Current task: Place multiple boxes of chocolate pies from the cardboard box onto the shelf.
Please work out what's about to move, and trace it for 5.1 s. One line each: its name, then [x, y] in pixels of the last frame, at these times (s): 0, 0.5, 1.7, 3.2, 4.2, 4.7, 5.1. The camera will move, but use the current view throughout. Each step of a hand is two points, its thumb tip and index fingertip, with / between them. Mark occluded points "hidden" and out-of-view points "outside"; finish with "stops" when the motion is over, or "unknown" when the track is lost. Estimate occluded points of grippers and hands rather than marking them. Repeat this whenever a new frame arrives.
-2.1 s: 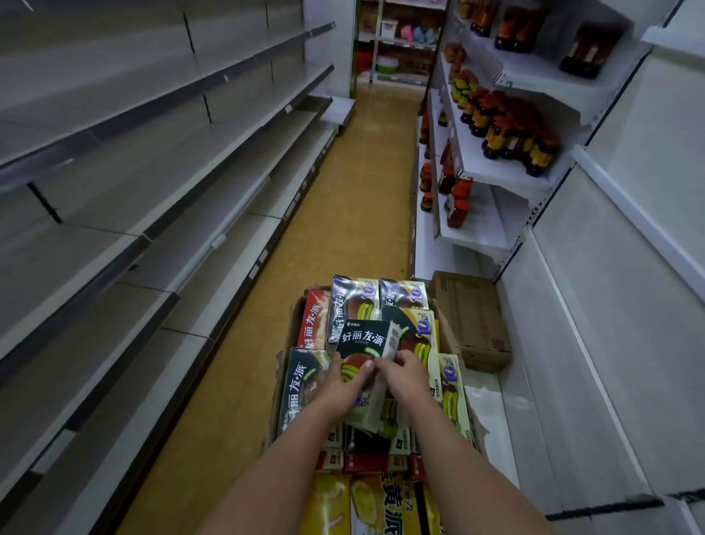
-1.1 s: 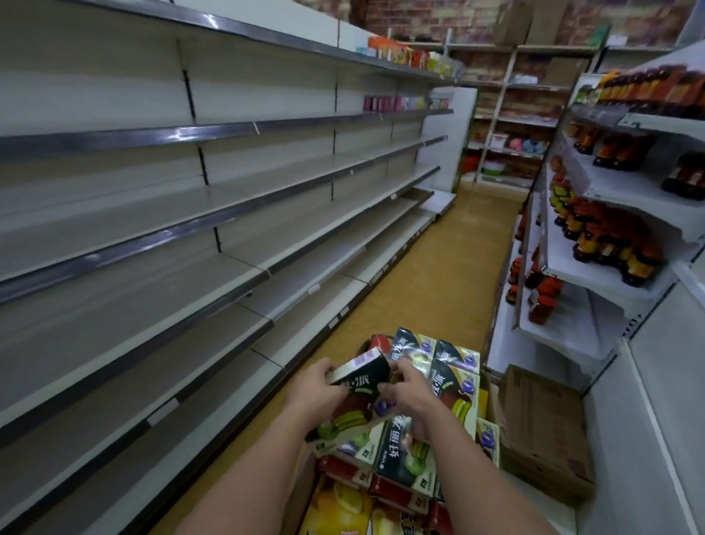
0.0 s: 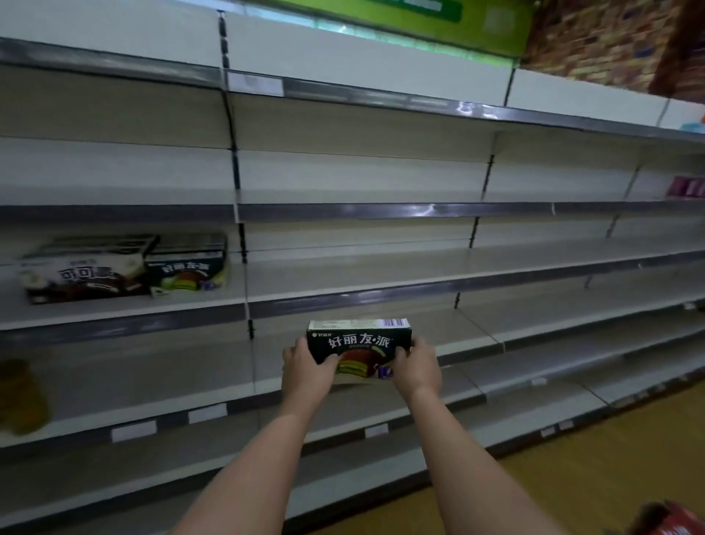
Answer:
dark green chocolate pie box: [359, 350] [295, 302] [275, 253] [264, 249] stops
left hand: [334, 352]/[315, 342] [275, 307]/[257, 294] [267, 254]/[251, 246] [266, 273]/[265, 270] [356, 342]/[363, 335] [487, 449]/[499, 447] outside
right hand: [402, 344]/[404, 344] [331, 302]/[333, 299] [295, 253]/[299, 249] [301, 269]/[298, 264] [387, 353]/[391, 343] [560, 510]/[569, 497] outside

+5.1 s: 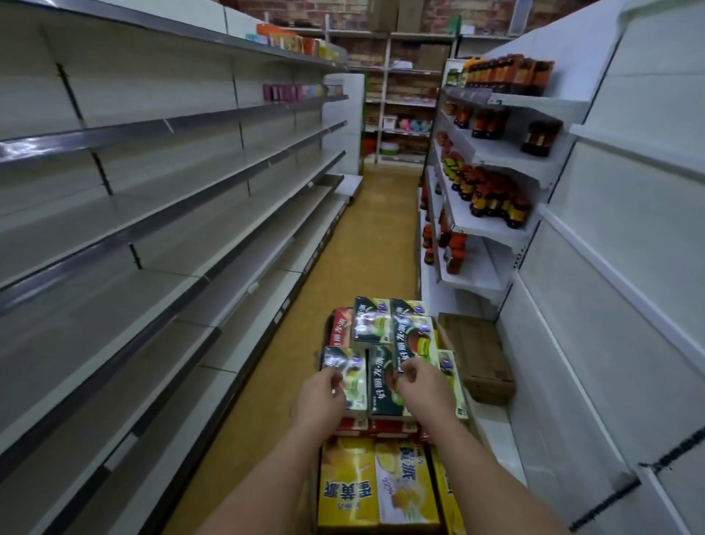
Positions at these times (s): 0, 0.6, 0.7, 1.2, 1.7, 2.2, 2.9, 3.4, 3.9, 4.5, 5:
dark green chocolate pie box: [415, 342] [415, 342] [415, 342] [414, 342] [418, 352] [414, 360] [294, 348] [51, 403] outside outside outside
left hand: [338, 385]/[342, 378] [398, 363]/[397, 352] [400, 360]/[394, 344] [403, 353]/[387, 346] [396, 354]/[398, 340] [388, 352]/[391, 332] [253, 343]/[231, 328] outside outside outside outside
right hand: [403, 372]/[399, 365] [442, 361]/[442, 353] [433, 360]/[436, 352] [422, 357]/[430, 355] [420, 370]/[424, 370] [424, 326]/[434, 335] [326, 323]/[332, 320] [107, 353]/[126, 351] outside outside outside

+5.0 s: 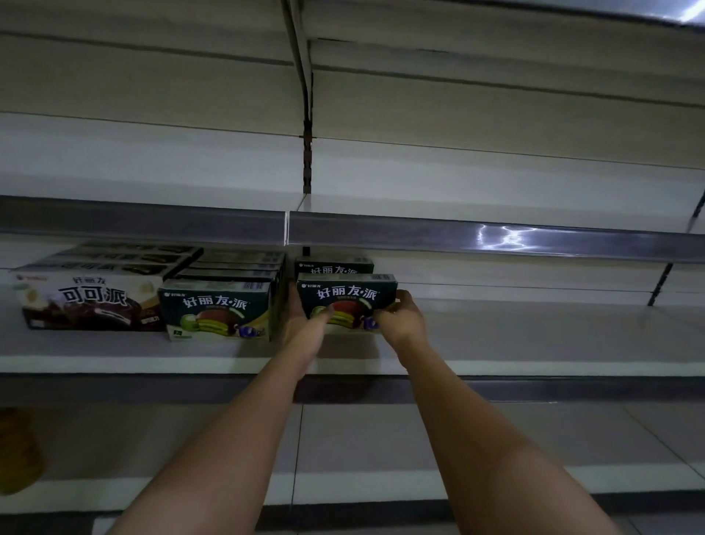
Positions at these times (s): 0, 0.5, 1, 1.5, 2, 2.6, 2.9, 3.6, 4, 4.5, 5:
dark green chocolate pie box: [347, 303] [334, 289] stops
left hand: [331, 303]/[291, 279] [326, 289]/[290, 269] [324, 289]/[297, 272] [313, 297]/[286, 284] [321, 301]/[296, 287] [343, 328]/[345, 317] [376, 349]/[377, 338] [455, 518]/[464, 496] outside unknown
right hand: [376, 310]/[386, 297] [356, 297]/[367, 282] [354, 299]/[369, 287] [353, 300]/[369, 291] [362, 303]/[379, 299] [387, 328]/[392, 314] [402, 353]/[406, 336] outside unknown

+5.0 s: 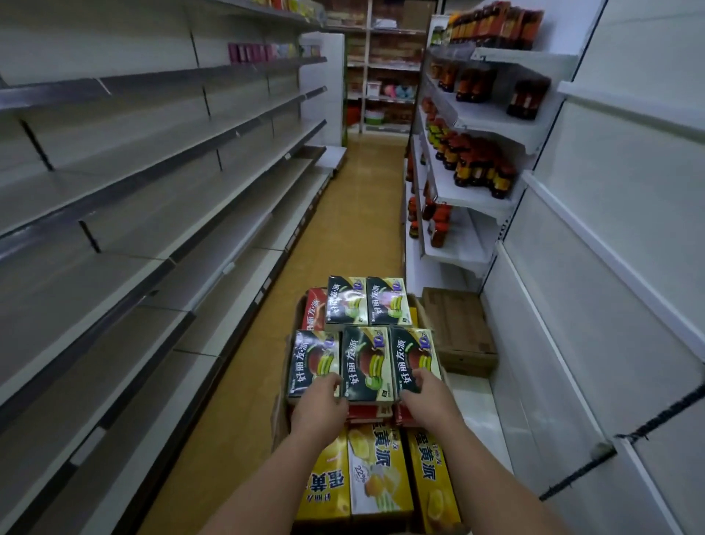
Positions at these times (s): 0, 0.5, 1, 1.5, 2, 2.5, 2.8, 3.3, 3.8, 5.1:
dark green chocolate pie box: [367, 364] [367, 364] [369, 362] [375, 371] [365, 352] [282, 332] [197, 329] outside outside outside
dark green chocolate pie box: [416, 359] [416, 359] [413, 362] [414, 369] [407, 354] [327, 353] [241, 353] outside outside outside
left hand: [341, 393]/[341, 373] [358, 369]/[335, 344] [362, 359]/[335, 343] [373, 365]/[350, 340] [363, 357]/[340, 320] [292, 345]/[269, 341] [175, 359]/[198, 366] outside unknown
right hand: [400, 389]/[411, 368] [400, 376]/[418, 365] [413, 362]/[430, 357] [418, 356]/[431, 348] [418, 344]/[417, 340] [321, 331]/[319, 347] [235, 333]/[236, 350] [24, 401]/[4, 421] outside outside

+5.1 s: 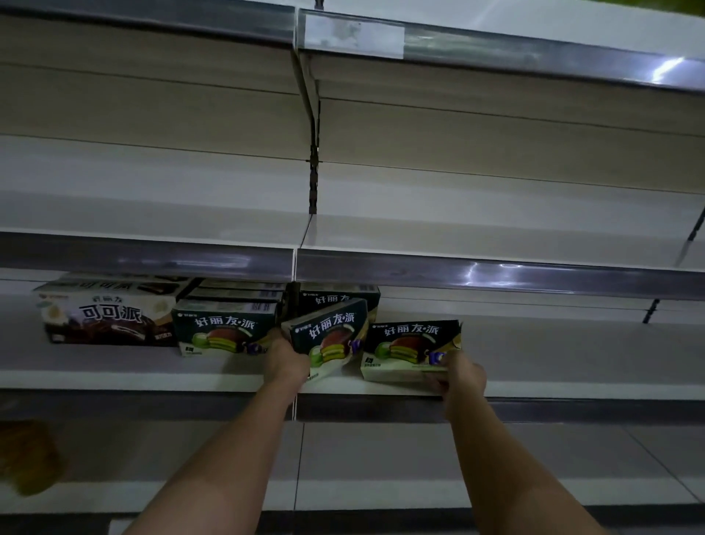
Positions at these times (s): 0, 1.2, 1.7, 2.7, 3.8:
dark green chocolate pie box: [328, 339] [342, 301] stops
dark green chocolate pie box: [411, 350] [355, 338] [350, 336] stops
left hand: [300, 361]/[286, 337] [311, 337]/[302, 328] [312, 339]/[303, 325] [320, 363]/[322, 356] outside
right hand: [445, 364]/[444, 364] [395, 356]/[392, 353] [378, 349]/[390, 342] [398, 373]/[415, 357] outside

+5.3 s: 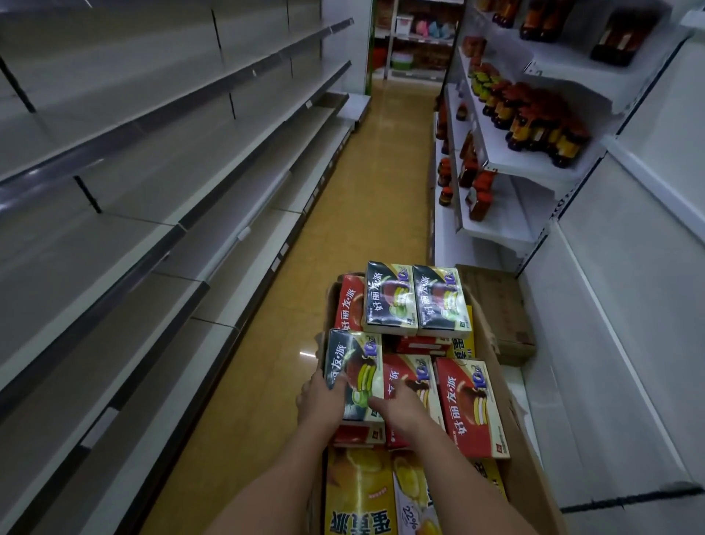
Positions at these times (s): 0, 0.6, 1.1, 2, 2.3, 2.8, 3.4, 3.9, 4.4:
dark green chocolate pie box: [355, 375] [361, 375] [352, 394] outside outside hidden hidden hidden hidden
left hand: [342, 369]/[329, 374] [346, 378]/[326, 367] [315, 390]/[308, 367] outside outside unknown
right hand: [370, 395]/[390, 380] [372, 395]/[382, 393] [364, 400]/[376, 369] [172, 438]/[170, 414] outside unknown

